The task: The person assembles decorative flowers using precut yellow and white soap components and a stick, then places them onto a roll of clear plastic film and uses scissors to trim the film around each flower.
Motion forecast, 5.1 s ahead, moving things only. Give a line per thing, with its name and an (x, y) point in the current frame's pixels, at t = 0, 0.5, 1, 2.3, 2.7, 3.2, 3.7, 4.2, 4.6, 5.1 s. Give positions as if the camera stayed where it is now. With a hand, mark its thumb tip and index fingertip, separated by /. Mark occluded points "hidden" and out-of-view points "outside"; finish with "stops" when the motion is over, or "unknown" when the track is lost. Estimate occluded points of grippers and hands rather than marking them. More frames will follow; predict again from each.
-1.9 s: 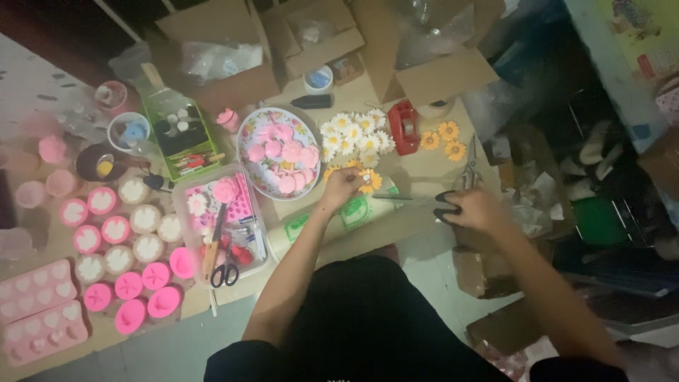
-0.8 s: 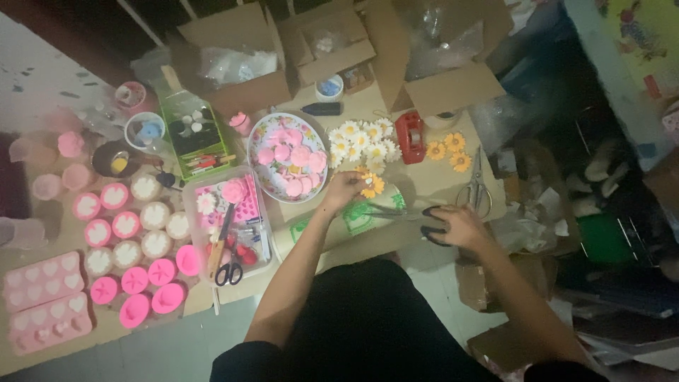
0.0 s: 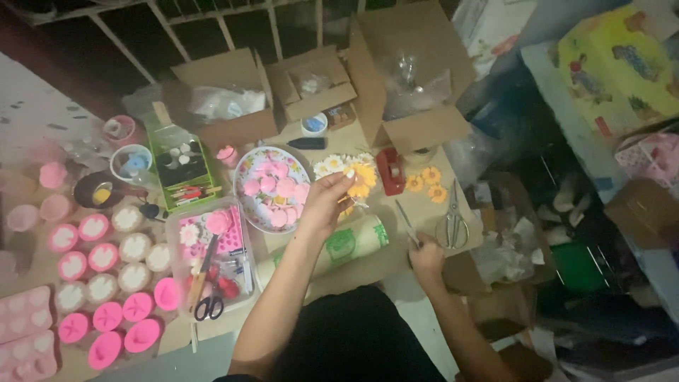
black-handled scissors: (410, 228) (415, 252) stops
yellow soap flower: (360, 179) (367, 191) (380, 228) (364, 202) (361, 202) (365, 201) (369, 211) (374, 225) (381, 248) (381, 243)
left hand: (350, 178)/(354, 179) (354, 185)/(363, 186) (376, 221)/(375, 198) (363, 202)/(362, 190) (356, 200)/(358, 189) (363, 200)/(364, 189) (368, 211)/(372, 198) (375, 234)/(371, 207) (382, 257)/(376, 237) (378, 252)/(384, 201)
right hand: (414, 242)/(419, 235) (381, 208)/(381, 201) (388, 213)/(388, 200) (398, 205)/(387, 204) (386, 209)/(389, 214) (378, 198)/(373, 196) (367, 207)/(360, 215) (407, 216)/(390, 205) (395, 231)/(393, 230) (397, 232)/(393, 227)

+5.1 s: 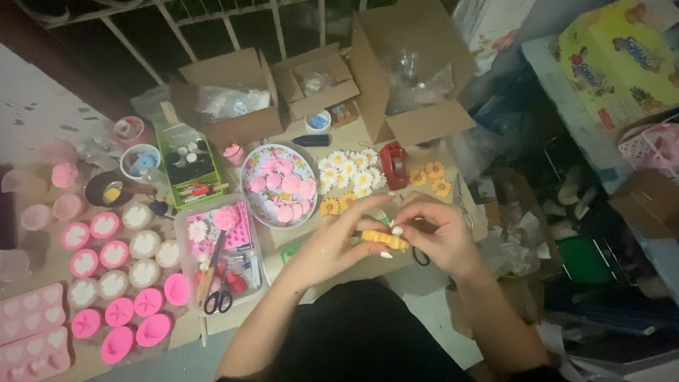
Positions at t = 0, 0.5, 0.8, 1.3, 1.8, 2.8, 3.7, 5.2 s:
yellow soap flower: (385, 240) (382, 233) (385, 239) (389, 239) (382, 199) (367, 180) (362, 182) (389, 234)
left hand: (382, 249)/(388, 198) (386, 247)/(386, 232) (389, 252)/(390, 236) (387, 247)/(392, 231) (384, 200)/(385, 185) (363, 184)/(357, 174) (354, 186)/(352, 175) (389, 235)/(387, 226)
right hand: (401, 229)/(397, 224) (412, 230)/(403, 215) (416, 242)/(403, 230) (410, 227)/(407, 217) (404, 212)/(398, 192) (389, 182)/(397, 179) (398, 182)/(392, 175) (391, 246)/(398, 209)

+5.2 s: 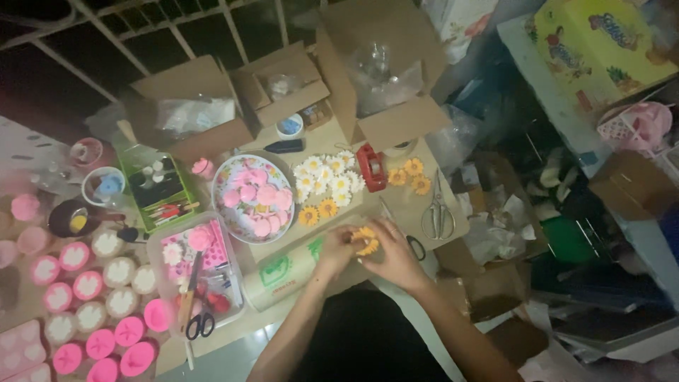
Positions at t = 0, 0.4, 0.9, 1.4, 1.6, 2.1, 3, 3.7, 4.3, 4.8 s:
yellow soap flower: (365, 241) (404, 202) (393, 184) stops
roll of clear plastic film: (300, 266) (300, 266) (300, 266) (307, 251) (316, 254) (313, 258) stops
left hand: (365, 242)/(362, 232) (360, 238)/(358, 227) (222, 308)/(223, 307) (241, 283)/(245, 285) (246, 271)/(253, 274) (256, 269)/(254, 266) (257, 262)/(263, 261) stops
right hand: (364, 257)/(367, 220) (392, 211)/(403, 195) (386, 189)/(398, 176) (365, 222)/(358, 226) (381, 235)/(379, 235) (376, 238)/(387, 227) (293, 273)/(289, 255) (293, 274)/(291, 263) (288, 263)/(282, 252) (287, 260)/(284, 255)

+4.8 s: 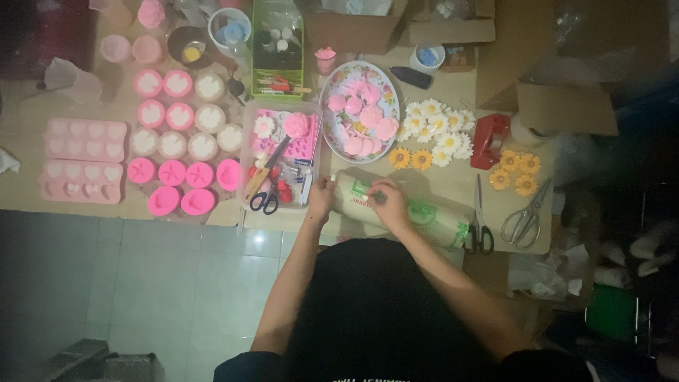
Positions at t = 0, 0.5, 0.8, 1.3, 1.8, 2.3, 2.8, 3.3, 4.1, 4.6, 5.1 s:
roll of clear plastic film: (400, 211) (399, 213) (399, 212) (399, 210) (400, 211) (401, 210) (397, 211) (401, 204) (400, 211) (393, 205) (390, 231)
left hand: (334, 180)/(337, 180) (333, 180)/(335, 180) (333, 180)/(335, 181) (335, 178)/(330, 162) (348, 185)/(353, 175) (351, 184)/(354, 181) (343, 191)/(343, 188) (339, 192)/(341, 190) (339, 200)/(337, 198) (333, 197)/(331, 197) (325, 224)/(323, 221)
right hand: (369, 199)/(369, 192) (366, 192)/(365, 190) (372, 191)/(369, 189) (375, 189)/(373, 184) (369, 193)/(368, 189) (374, 190)/(373, 184) (374, 196)/(370, 193) (371, 191)/(366, 190) (382, 203)/(379, 201) (440, 179)/(443, 175) (447, 255)/(446, 246)

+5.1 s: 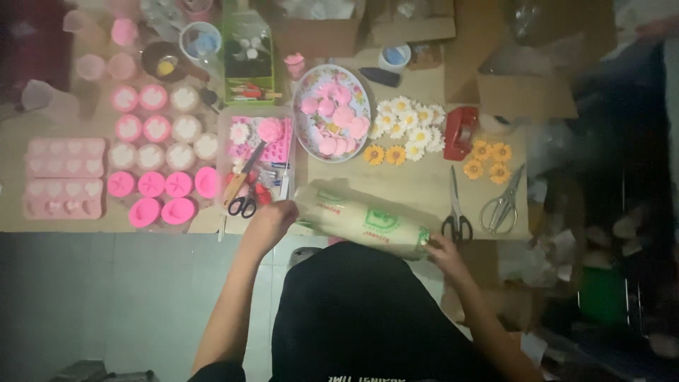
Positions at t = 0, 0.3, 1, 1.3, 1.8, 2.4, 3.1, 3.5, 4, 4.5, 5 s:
roll of clear plastic film: (364, 220) (361, 226) (357, 227) (356, 227) (357, 228) (365, 224) (371, 214) (376, 224) (380, 215) stops
left hand: (296, 216)/(294, 214) (292, 232)/(292, 228) (289, 234)/(289, 231) (288, 238)/(288, 236) (290, 239)/(289, 236) (300, 209)/(300, 207) (320, 180)/(318, 180) (321, 194)/(321, 192) (340, 176)/(338, 172) (351, 162)/(352, 159) (360, 147)/(361, 146)
right hand: (425, 241)/(425, 232) (393, 237)/(393, 218) (387, 233)/(386, 232) (388, 229)/(385, 227) (374, 240)/(373, 237) (376, 218)/(377, 215) (394, 210)/(392, 205) (402, 225)/(399, 221) (402, 182)/(400, 181) (369, 160)/(379, 150) (374, 151)/(371, 139)

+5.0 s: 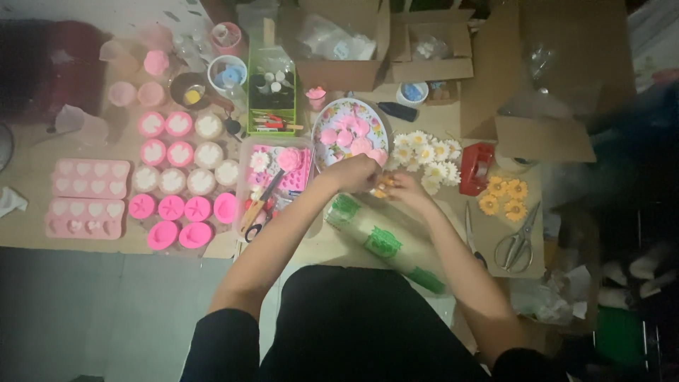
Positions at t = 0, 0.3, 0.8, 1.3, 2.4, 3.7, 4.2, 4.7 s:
black-handled scissors: (471, 244) (471, 244) (471, 244) (471, 244) (471, 264) (416, 257) (401, 255) (380, 247)
yellow soap flower: (381, 188) (364, 198) (363, 207) (365, 207) (370, 219) (363, 209) (363, 208) (371, 195)
left hand: (372, 184)/(373, 183) (365, 178)/(369, 177) (363, 178)/(368, 178) (358, 195)/(361, 187) (359, 208)/(362, 205) (358, 204)/(359, 203) (358, 205)/(359, 201) (364, 192)/(369, 191)
right hand: (385, 187)/(382, 176) (377, 195)/(367, 188) (366, 216)/(361, 194) (364, 220)/(360, 198) (454, 282)/(467, 279) (417, 265)/(402, 279) (414, 278)/(421, 263) (391, 266)/(395, 250)

